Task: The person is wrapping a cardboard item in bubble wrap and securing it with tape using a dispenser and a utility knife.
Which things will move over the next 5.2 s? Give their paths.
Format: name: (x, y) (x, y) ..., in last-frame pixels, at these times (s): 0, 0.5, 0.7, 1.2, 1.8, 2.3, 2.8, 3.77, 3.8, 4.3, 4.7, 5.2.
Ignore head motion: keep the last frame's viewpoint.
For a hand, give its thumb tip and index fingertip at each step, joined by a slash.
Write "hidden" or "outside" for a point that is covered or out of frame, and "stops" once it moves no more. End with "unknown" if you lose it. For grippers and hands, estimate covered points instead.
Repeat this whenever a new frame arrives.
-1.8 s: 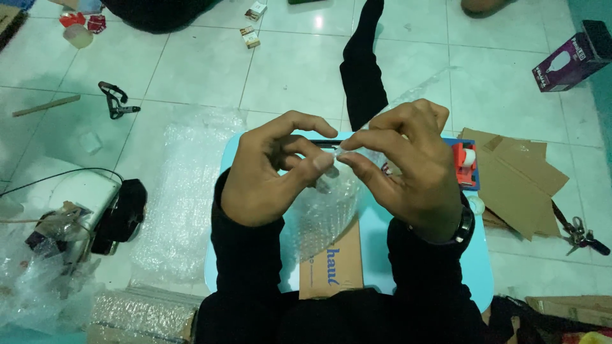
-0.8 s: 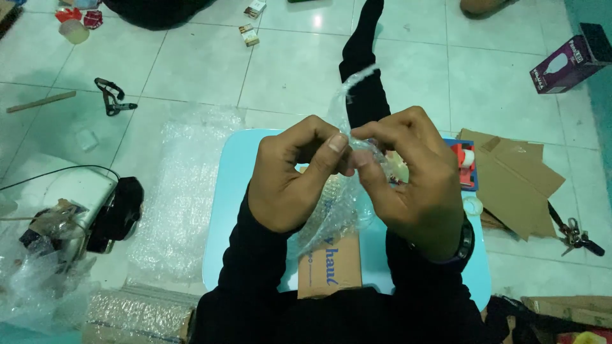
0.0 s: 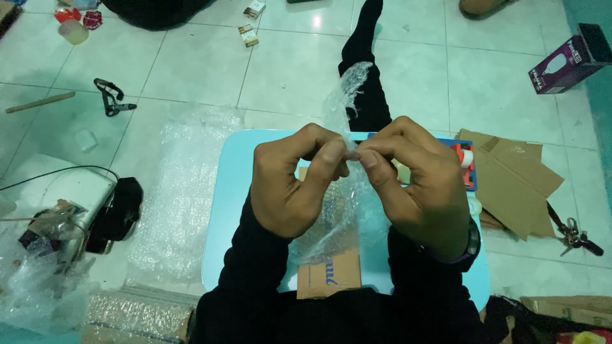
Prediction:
clear bubble wrap sheet: (342, 186) (353, 200) (352, 199) (342, 196) (330, 182) (309, 181) (387, 138) (353, 191) (353, 190) (354, 193) (343, 212) (356, 230)
left hand: (334, 150)/(345, 157) (353, 167)/(356, 157) (348, 156)/(353, 151) (346, 150)/(346, 149) (311, 159)/(294, 146) (322, 104)/(298, 102) (381, 58)/(330, 60) (321, 159)/(324, 142) (325, 170)/(327, 143) (319, 188)/(329, 179) (318, 189)/(328, 184) (332, 197)/(337, 206)
right hand: (363, 157)/(358, 155) (381, 157)/(373, 154) (378, 148)/(384, 125) (366, 161)/(376, 153) (382, 143)/(384, 136) (388, 209)/(362, 144) (441, 157)/(421, 143) (422, 183)/(401, 174) (416, 186)/(410, 178) (413, 181)/(401, 148) (434, 159)/(426, 155) (350, 206)/(346, 184)

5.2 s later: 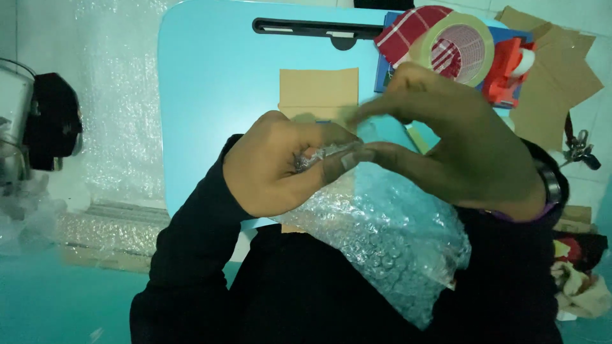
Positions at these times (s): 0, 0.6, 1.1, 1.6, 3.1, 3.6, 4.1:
clear bubble wrap sheet: (382, 225) (371, 225) (364, 231) (347, 169) (341, 77) (315, 94) (296, 111)
left hand: (346, 163)/(350, 169) (345, 162)/(341, 187) (331, 172)/(334, 185) (275, 114)/(297, 139) (282, 141)/(273, 131) (287, 156)/(284, 153) (327, 179)/(342, 173)
right hand: (367, 161)/(364, 124) (393, 176)/(400, 171) (475, 129)/(479, 120) (540, 151)/(529, 123) unknown

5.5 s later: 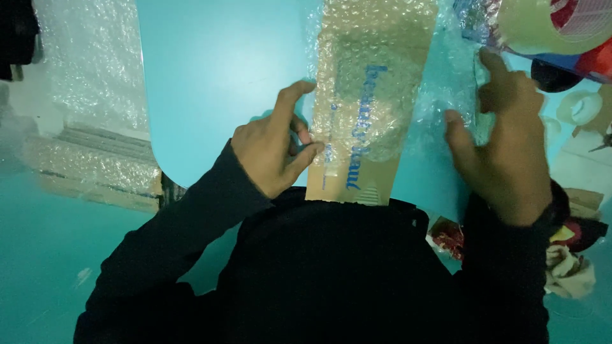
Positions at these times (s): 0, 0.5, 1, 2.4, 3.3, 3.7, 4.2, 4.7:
clear bubble wrap sheet: (382, 81) (375, 83) (371, 79) (380, 79) (390, 40) (399, 21) (402, 26) (398, 29)
left hand: (317, 145)/(305, 83) (315, 154)/(315, 101) (336, 170)/(325, 87) (330, 161)/(340, 144) (411, 190)/(400, 174) (416, 174)/(417, 157) (431, 214)/(459, 198) (433, 214)/(440, 202)
right hand: (452, 114)/(482, 55) (330, 178)/(348, 164) (344, 170)/(347, 162) (413, 147)/(408, 152) (409, 190)/(413, 184) (435, 202)/(441, 197) (527, 249)/(496, 144) (509, 226)/(488, 153)

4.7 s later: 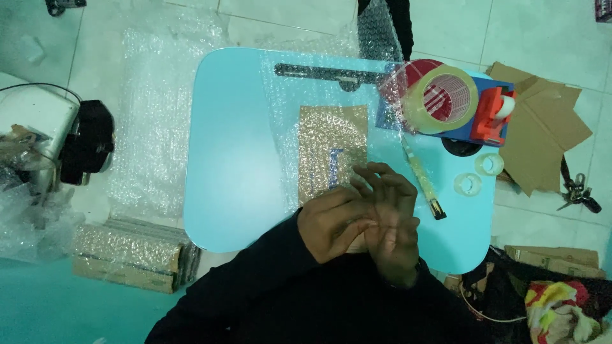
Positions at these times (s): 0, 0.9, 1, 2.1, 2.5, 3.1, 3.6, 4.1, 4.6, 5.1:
clear bubble wrap sheet: (337, 119) (335, 119) (335, 119) (335, 119) (335, 119) (333, 136) (335, 153) (322, 162) (324, 165) (319, 162)
left hand: (369, 225)/(372, 216) (233, 169)/(222, 163) (205, 152)/(194, 146) unknown
right hand: (401, 214)/(379, 173) (443, 206)/(494, 189) (444, 206)/(495, 187) (438, 200)/(483, 184) (432, 203)/(474, 182) (296, 227)/(295, 191) (318, 227)/(303, 187) (255, 75)/(251, 60) (249, 66)/(242, 54) (251, 68)/(247, 63)

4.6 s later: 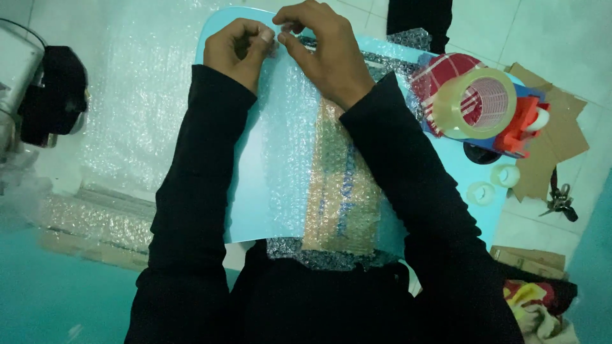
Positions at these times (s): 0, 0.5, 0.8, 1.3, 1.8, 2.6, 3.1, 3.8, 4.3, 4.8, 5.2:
left hand: (267, 37)/(269, 37) (264, 35)/(267, 37) (264, 34)/(267, 34) (258, 26)/(261, 26) (258, 26)/(262, 26) (304, 52)/(280, 36) (302, 53)/(293, 36) (307, 49)/(311, 41) (297, 46)/(300, 45) (299, 47)/(304, 51) (300, 47)/(305, 52)
right hand: (281, 37)/(276, 21) (281, 40)/(278, 32) (283, 40)/(283, 32) (290, 30)/(289, 13) (308, 21)/(302, 16) (355, 5)/(348, 12) outside/(355, 11) (317, 39)/(325, 31) (322, 42)/(328, 39) (317, 49)/(323, 41) (316, 60)/(323, 49)

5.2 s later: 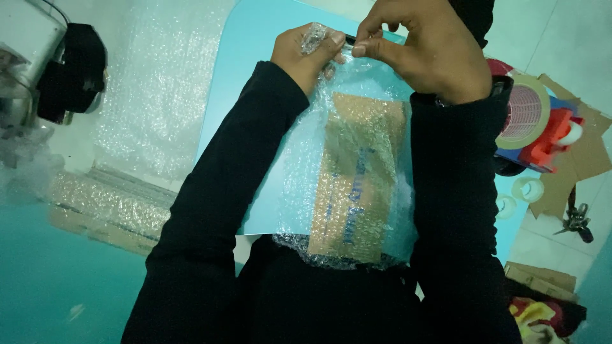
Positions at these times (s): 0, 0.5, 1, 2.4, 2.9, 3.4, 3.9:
clear bubble wrap sheet: (346, 158) (349, 156) (355, 157) (352, 152) (370, 154) (367, 153) (363, 154)
left hand: (337, 39)/(340, 45) (339, 45)/(342, 49) (341, 46)/(340, 58) (321, 27)/(334, 28) (346, 57)/(339, 44) (354, 66)/(356, 49) (350, 55)/(352, 45)
right hand: (354, 53)/(362, 42) (363, 42)/(368, 35) (365, 56)/(370, 48) outside outside outside outside/(444, 6)

